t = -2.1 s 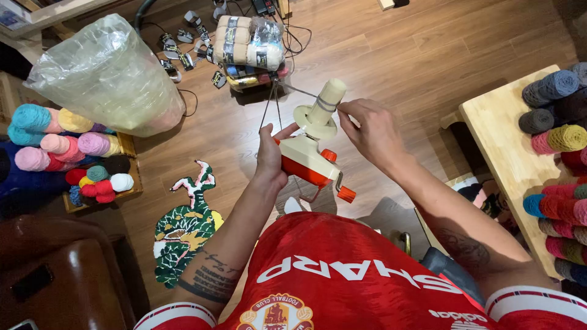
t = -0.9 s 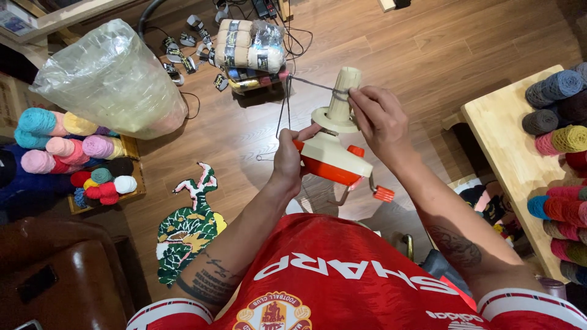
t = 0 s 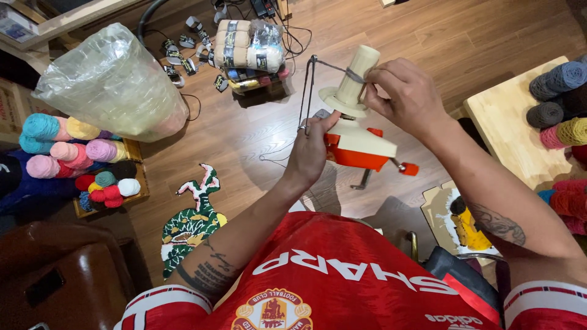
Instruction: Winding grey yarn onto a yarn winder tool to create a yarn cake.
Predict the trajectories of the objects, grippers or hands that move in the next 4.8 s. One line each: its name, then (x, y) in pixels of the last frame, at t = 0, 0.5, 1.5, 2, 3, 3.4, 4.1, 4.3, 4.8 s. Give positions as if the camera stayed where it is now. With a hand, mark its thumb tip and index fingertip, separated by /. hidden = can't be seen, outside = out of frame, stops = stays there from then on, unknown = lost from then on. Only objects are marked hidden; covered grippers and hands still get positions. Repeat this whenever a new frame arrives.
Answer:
cream and orange yarn winder: (358, 138) (364, 138) (341, 140) (343, 129) (322, 135) (318, 122) (303, 84) (301, 87) (299, 90)
grey yarn: (355, 76) (367, 75) (374, 85) (386, 87) (358, 111) (350, 96) (323, 40) (318, 40) (320, 45)
left hand: (315, 120)/(338, 110) (318, 122)/(337, 109) (300, 109)/(326, 104) (317, 104)/(314, 99) (314, 121)/(312, 111) (306, 109)/(309, 95) (296, 83)/(290, 73) (293, 87)/(287, 77) (295, 90)/(283, 82)
right hand: (367, 82)/(368, 79) (379, 78)/(379, 73) (372, 119)/(370, 94) (335, 165)/(342, 129) (302, 129)/(299, 119) (296, 143)/(292, 142) (315, 145)/(308, 144) (316, 151)/(310, 153) (328, 131)/(331, 124)

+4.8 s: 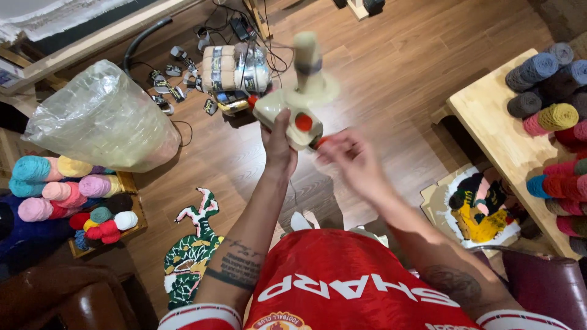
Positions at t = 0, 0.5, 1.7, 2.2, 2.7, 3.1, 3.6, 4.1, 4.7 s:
cream and orange yarn winder: (292, 108) (300, 109) (308, 97) (304, 111) (306, 116) (305, 108) (307, 99) stops
grey yarn: (307, 65) (319, 64) (335, 55) (325, 73) (321, 80) (332, 70) (334, 61) (331, 54) (330, 59)
left hand: (288, 109)/(275, 102) (304, 109)/(289, 102) (313, 96)/(292, 90) (307, 112)/(290, 111) (302, 118)/(287, 114) (305, 107)/(286, 101) (307, 99)/(286, 91) (307, 97)/(293, 90) (306, 96)/(286, 98)
right hand: (324, 145)/(327, 137) (350, 135)/(353, 131) (316, 162)/(327, 153) (346, 141)/(353, 139) (350, 138)/(356, 132) (328, 154)/(333, 150) (308, 163)/(318, 160) (319, 146)/(327, 141) (309, 162)/(316, 160)

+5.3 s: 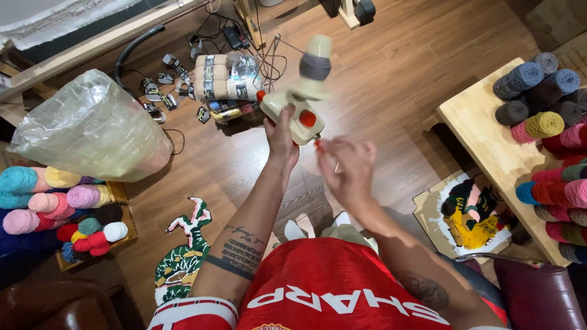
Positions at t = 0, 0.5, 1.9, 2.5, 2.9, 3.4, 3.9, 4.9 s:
grey yarn: (315, 67) (298, 61) (308, 66) (311, 56) (312, 63) (303, 65) (307, 66) (307, 68)
right hand: (319, 153)/(322, 154) (339, 117)/(338, 113) (308, 159)/(308, 158) (303, 162)/(302, 156) (343, 124)/(347, 119) (332, 137)/(332, 132) (332, 138)/(335, 128) (308, 162)/(308, 162)

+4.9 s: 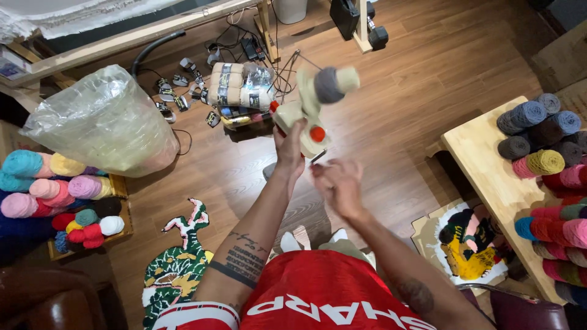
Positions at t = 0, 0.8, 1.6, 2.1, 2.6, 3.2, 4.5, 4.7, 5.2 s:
cream and orange yarn winder: (302, 119) (299, 124) (304, 123) (304, 123) (305, 121) (304, 118) (315, 123) (311, 125) (309, 124)
grey yarn: (328, 85) (317, 91) (324, 86) (322, 86) (326, 84) (328, 85) (339, 89) (335, 93) (331, 88)
left hand: (306, 119)/(291, 120) (300, 123)/(286, 118) (307, 122)/(290, 123) (308, 124)/(293, 122) (310, 118)/(294, 115) (305, 116)/(290, 114) (318, 126)/(303, 119) (313, 125)/(294, 123) (313, 122)/(295, 120)
right hand: (320, 175)/(320, 174) (328, 169)/(328, 163) (343, 155)/(345, 148) (351, 153)/(352, 147) (320, 179)/(320, 174) (307, 182)/(310, 179) (322, 185)/(323, 180) (354, 151)/(356, 147) (326, 178)/(329, 172)

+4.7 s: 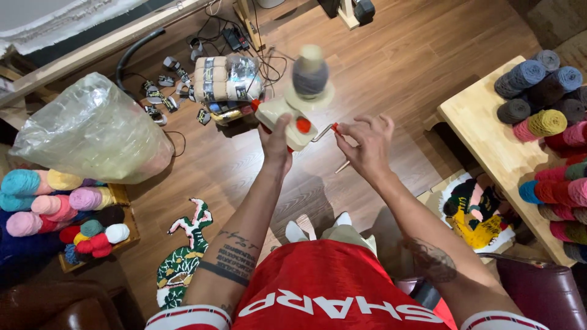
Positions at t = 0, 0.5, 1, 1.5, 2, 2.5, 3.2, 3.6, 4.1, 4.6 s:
grey yarn: (310, 76) (305, 71) (306, 72) (312, 78) (303, 66) (309, 63) (320, 72) (317, 72) (310, 71) (315, 67)
left hand: (290, 113)/(273, 113) (290, 110)/(274, 110) (286, 107)/(270, 109) (289, 111)/(273, 113) (284, 104)/(269, 107) (291, 103)/(274, 106) (297, 105)/(277, 108) (294, 107)/(275, 111) (298, 110)/(279, 115) (296, 102)/(279, 112)
right hand: (337, 135)/(339, 130) (311, 166)/(314, 160) (297, 170)/(297, 168) (318, 153)/(320, 147) (317, 141)/(323, 133) (326, 138)/(331, 131) (304, 170)/(307, 164) (320, 149)/(323, 144) (337, 134)/(341, 129) (342, 131)/(346, 126)

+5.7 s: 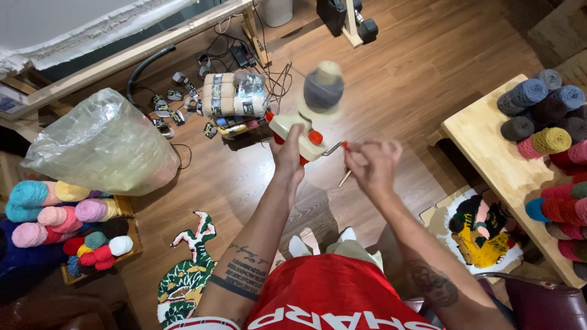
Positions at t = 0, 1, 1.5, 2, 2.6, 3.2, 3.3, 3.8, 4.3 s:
cream and orange yarn winder: (301, 126) (302, 125) (298, 130) (298, 131) (295, 140) (290, 142) (292, 137) (290, 129) (290, 131)
grey yarn: (324, 89) (327, 84) (321, 92) (314, 94) (316, 104) (317, 107) (313, 97) (309, 90) (303, 90)
left hand: (307, 125)/(290, 131) (309, 120)/(289, 121) (302, 128)/(288, 128) (300, 131)/(288, 127) (296, 134)/(283, 134) (296, 135)/(283, 137) (296, 130)/(285, 134) (291, 123)/(277, 120) (293, 127)/(280, 124)
right hand: (345, 154)/(351, 152) (317, 182)/(319, 177) (308, 189)/(309, 189) (320, 178)/(322, 187) (325, 177)/(329, 178) (321, 177)/(323, 179) (303, 194)/(305, 192) (323, 162)/(324, 161) (306, 184)/(307, 186)

